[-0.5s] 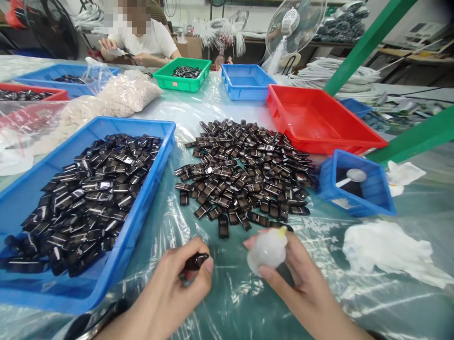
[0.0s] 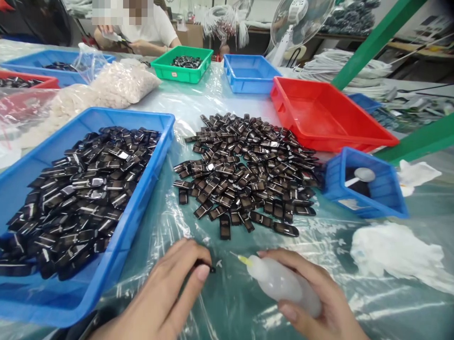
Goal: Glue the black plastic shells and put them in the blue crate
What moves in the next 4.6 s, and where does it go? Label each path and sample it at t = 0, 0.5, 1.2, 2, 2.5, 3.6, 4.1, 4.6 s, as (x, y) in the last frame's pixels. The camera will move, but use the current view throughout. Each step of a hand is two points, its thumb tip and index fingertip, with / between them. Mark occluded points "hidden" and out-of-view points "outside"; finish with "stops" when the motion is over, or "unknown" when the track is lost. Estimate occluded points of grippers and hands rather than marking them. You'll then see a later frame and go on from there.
black plastic shell: (206, 266) (198, 260) (201, 264) (207, 276) (205, 277) (207, 273) (207, 271) (209, 277)
translucent glue bottle with yellow nozzle: (284, 284) (278, 287) (275, 289) (272, 294) (270, 291) (273, 292) stops
left hand: (203, 268)/(213, 270) (196, 261)/(211, 250) (196, 267)/(211, 256) (208, 282)/(220, 266) (209, 286)/(218, 266) (205, 279)/(219, 263) (204, 277)/(218, 256) (208, 285)/(219, 263)
right hand: (273, 295)/(264, 257) (264, 300)/(259, 260) (258, 300)/(254, 261) (264, 325)/(253, 269) (262, 318)/(250, 266) (262, 314)/(254, 265) (262, 314)/(253, 264) (266, 318)/(253, 265)

